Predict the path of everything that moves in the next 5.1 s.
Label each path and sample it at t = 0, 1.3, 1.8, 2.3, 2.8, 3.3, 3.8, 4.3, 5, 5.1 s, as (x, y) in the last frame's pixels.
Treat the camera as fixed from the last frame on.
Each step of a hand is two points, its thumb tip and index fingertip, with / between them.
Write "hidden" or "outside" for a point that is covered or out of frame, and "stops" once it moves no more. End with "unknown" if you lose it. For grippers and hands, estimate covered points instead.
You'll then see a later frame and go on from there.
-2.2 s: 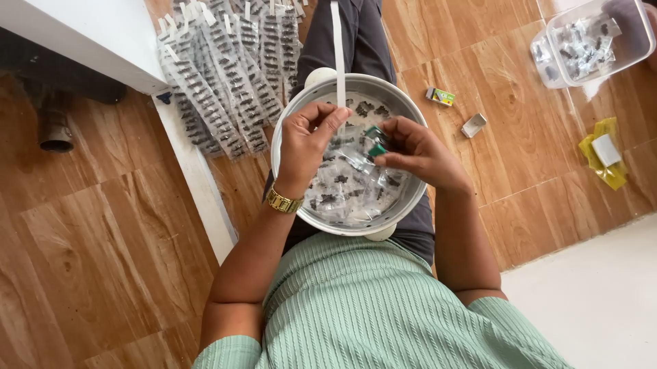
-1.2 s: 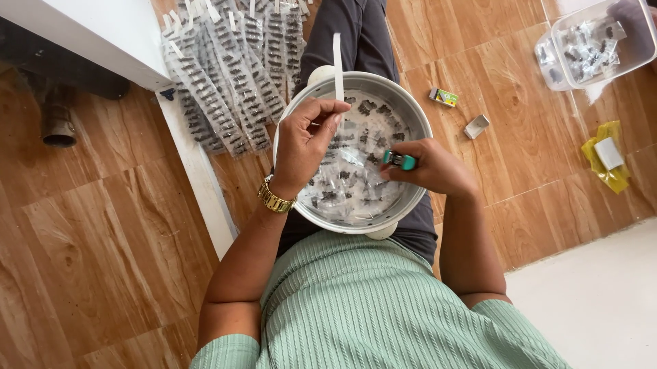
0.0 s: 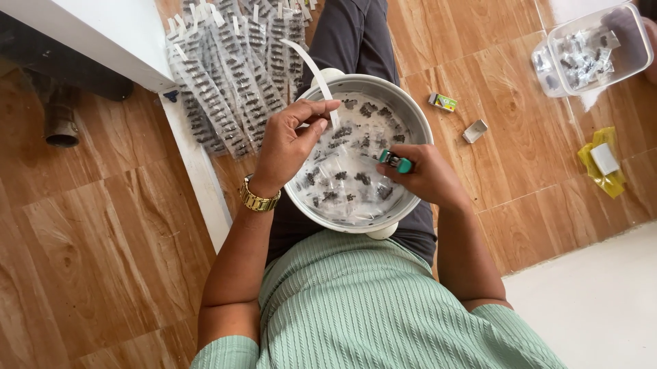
small green stapler: (395, 162) (430, 148) (424, 159) (426, 170) (399, 152) (413, 134) stops
long white paper strip: (316, 74) (360, 79) (369, 95) (358, 85) (389, 92) (375, 65) (369, 74) (374, 58) (378, 68) (377, 71)
left hand: (325, 120)/(339, 102) (345, 128)/(360, 126) (356, 132)/(366, 128) (353, 130)/(364, 120) (369, 168)/(379, 119) (353, 135)/(351, 108) (365, 141)/(346, 95) (373, 147)/(350, 113) (375, 143)/(369, 141) (373, 143)/(367, 140)
right hand: (381, 172)/(394, 173) (385, 150)/(390, 129) (384, 146)/(383, 141) (384, 165)/(384, 160) (377, 147)/(378, 137) (374, 140)/(378, 142) (370, 133)/(373, 136) (377, 123)/(379, 132) stops

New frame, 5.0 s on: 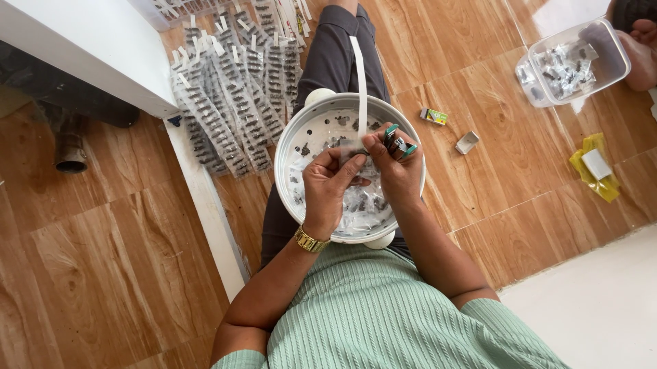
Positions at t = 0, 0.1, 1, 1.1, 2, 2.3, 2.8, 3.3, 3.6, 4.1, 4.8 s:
small green stapler: (399, 142) (399, 143) (400, 139) (401, 139) (404, 128) (393, 142) (382, 152) (383, 152) (387, 153) (386, 147) (375, 161)
long white paper strip: (362, 87) (362, 89) (363, 93) (366, 93) (366, 103) (361, 100) (366, 97) (367, 102) (366, 95) (369, 94) (385, 80)
small clear packet of dark bits: (353, 152) (353, 152) (353, 158) (353, 158) (349, 158) (346, 157) (350, 160) (351, 160) (351, 162) (353, 160) (355, 166)
left hand: (364, 155)/(358, 153) (362, 155)/(357, 153) (363, 156)/(359, 156) (363, 157)/(360, 157) (360, 154)/(356, 156) (356, 153)/(352, 155) (364, 158)/(358, 156) (367, 158)/(360, 159) (366, 160)/(359, 157) (367, 162)/(360, 160) (369, 168)/(360, 164)
right hand: (364, 133)/(367, 146) (363, 135)/(367, 146) (361, 146)/(368, 150) (359, 145)/(368, 150) (397, 132)/(378, 123) (394, 158)/(382, 138) (386, 168)/(380, 145) (387, 167)/(383, 146) (392, 167)/(388, 145) (394, 160)/(387, 143) (377, 173)/(375, 156)

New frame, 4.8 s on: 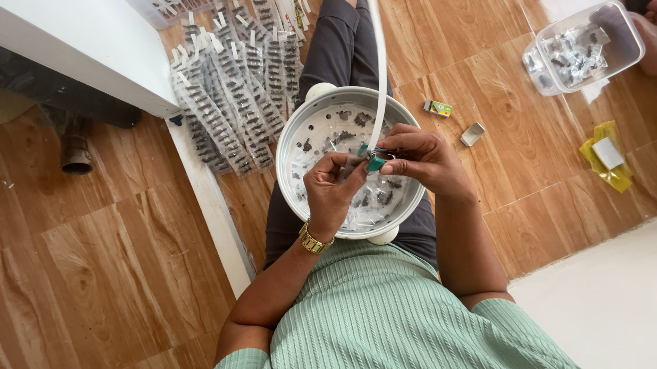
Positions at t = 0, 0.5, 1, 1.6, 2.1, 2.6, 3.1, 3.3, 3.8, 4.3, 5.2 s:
small green stapler: (375, 158) (375, 158) (366, 157) (365, 143) (345, 167) (354, 153) (374, 136) (414, 132) (399, 140) (377, 185) (419, 137)
long white paper strip: (383, 74) (384, 73) (364, 76) (304, 72) (273, 76) (277, 75) (280, 71) (309, 77) (364, 79) (344, 79) (356, 72)
small clear packet of dark bits: (354, 163) (353, 165) (349, 159) (321, 153) (300, 155) (299, 157) hidden hidden hidden hidden hidden
small clear packet of dark bits: hidden hidden hidden hidden hidden hidden hidden (385, 128) (365, 148) (356, 152) (369, 145)
left hand: (369, 165)/(360, 161) (375, 180)/(357, 146) (364, 166)/(346, 137) (319, 131)/(317, 125) (288, 130)/(264, 111) (287, 132)/(282, 126) (294, 136)/(302, 137) (320, 141)/(325, 133) (359, 135)/(356, 135) (353, 129)/(350, 143) (363, 135)/(366, 117)
right hand: (376, 171)/(375, 153) (377, 170)/(376, 152) (364, 170)/(366, 156) (359, 170)/(356, 150) (347, 178)/(348, 172) (344, 168)/(348, 149) (347, 151)/(351, 144) (381, 132)/(383, 131) (368, 145)/(371, 144) (362, 156)/(362, 147) (375, 134)/(383, 134)

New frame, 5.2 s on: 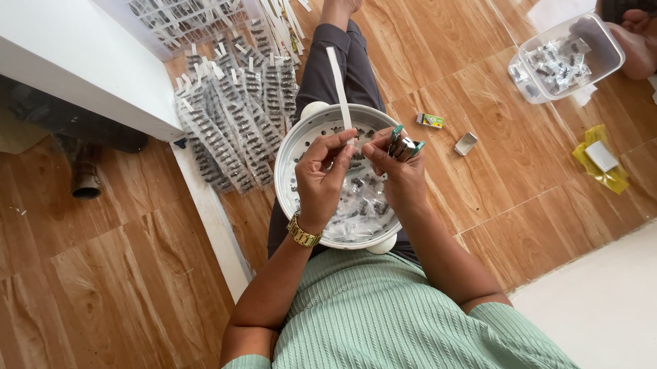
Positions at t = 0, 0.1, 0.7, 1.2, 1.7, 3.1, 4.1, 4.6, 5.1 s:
small green stapler: (404, 147) (405, 146) (400, 146) (409, 142) (411, 141) (401, 133) (399, 125) (382, 115) (380, 117)
long white paper strip: (341, 90) (342, 92) (379, 73) (387, 79) (391, 71) (359, 99) (368, 103) (361, 85) (355, 85)
left hand: (351, 147)/(352, 130) (350, 147)/(344, 126) (353, 154)/(332, 114) (369, 169)/(361, 156) (359, 157)/(360, 158) (350, 148)/(345, 153) (360, 159)/(350, 162) stops
right hand: (364, 146)/(370, 145) (364, 147)/(370, 147) (359, 159)/(363, 152) (367, 149)/(373, 149) (366, 146)/(375, 147) (411, 125)/(381, 125) (383, 144)/(377, 138) (358, 133)/(372, 137) (363, 135)/(365, 132)

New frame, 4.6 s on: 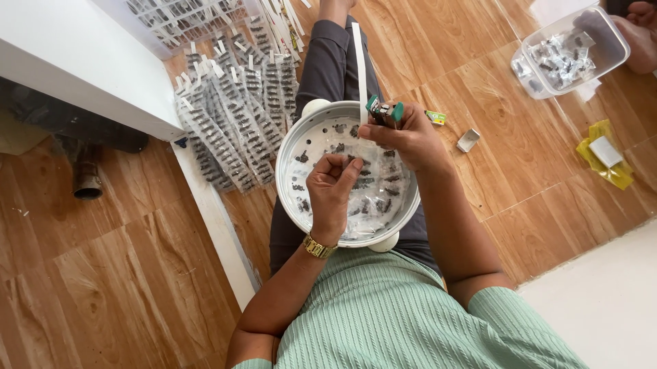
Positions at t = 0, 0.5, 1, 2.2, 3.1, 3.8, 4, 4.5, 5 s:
small green stapler: (384, 113) (381, 114) (397, 132) (383, 156) (375, 162) (367, 159) (365, 150) (366, 150) (376, 138)
long white paper strip: (362, 82) (356, 83) (359, 99) (362, 106) (376, 86) (366, 91) (351, 92) (316, 82) (306, 94)
small clear packet of dark bits: (356, 159) (355, 158) (356, 159) (355, 165) (356, 167) (353, 161) (344, 157) (317, 161) (314, 163)
left hand: (361, 161)/(352, 165) (358, 159)/(351, 164) (362, 159)/(352, 165) (363, 163)/(354, 167) (369, 174)/(357, 165) (363, 165)/(345, 139) (360, 167)/(337, 136) (315, 150)/(302, 136) (306, 152)/(318, 146)
right hand: (359, 131)/(373, 135) (364, 133)/(367, 130) (372, 152)/(375, 146) (390, 166)/(377, 150) (377, 175)/(376, 157) (366, 172)/(367, 160) (366, 162)/(361, 147) (363, 162)/(372, 135) (360, 154)/(367, 156)

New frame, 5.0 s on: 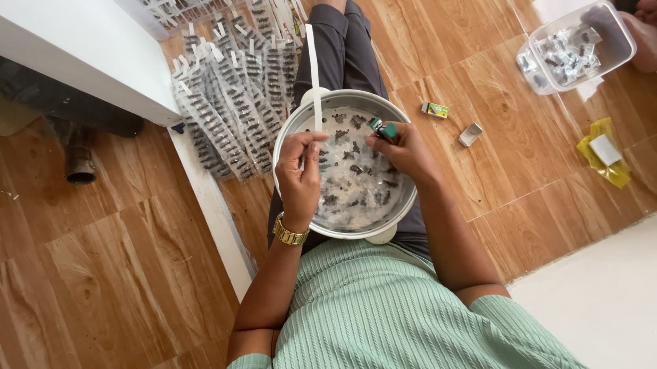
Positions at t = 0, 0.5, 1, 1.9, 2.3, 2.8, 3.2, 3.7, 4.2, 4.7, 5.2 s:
small green stapler: (384, 129) (398, 126) (407, 131) (417, 138) (409, 137) (357, 181) (418, 135) (407, 135) stops
long white paper strip: (315, 80) (341, 91) (347, 82) (329, 57) (331, 78) (331, 82) (309, 68) (354, 70) (361, 67) (358, 60) (365, 55)
small clear packet of dark bits: hidden (366, 148) (353, 147) (359, 146) (353, 149) (345, 152) (359, 134) (362, 149) (357, 142) stops
left hand: (313, 141)/(326, 135) (353, 148)/(347, 145) (345, 141)/(346, 149) (336, 151)/(356, 133) (338, 138)/(352, 143) (336, 139)/(348, 146) (349, 142)/(350, 123) (356, 143)/(358, 142) (364, 150)/(351, 123) (360, 146)/(341, 125) (366, 145)/(364, 147)
right hand: (367, 145)/(373, 147) (374, 135)/(376, 141) (358, 151)/(371, 126) (376, 143)/(377, 140) (373, 134)/(370, 132) (348, 156)/(350, 146) (384, 131)/(384, 128) (364, 140)/(369, 136) (366, 134)/(372, 135) (363, 136)/(368, 139) (366, 132)/(375, 132)

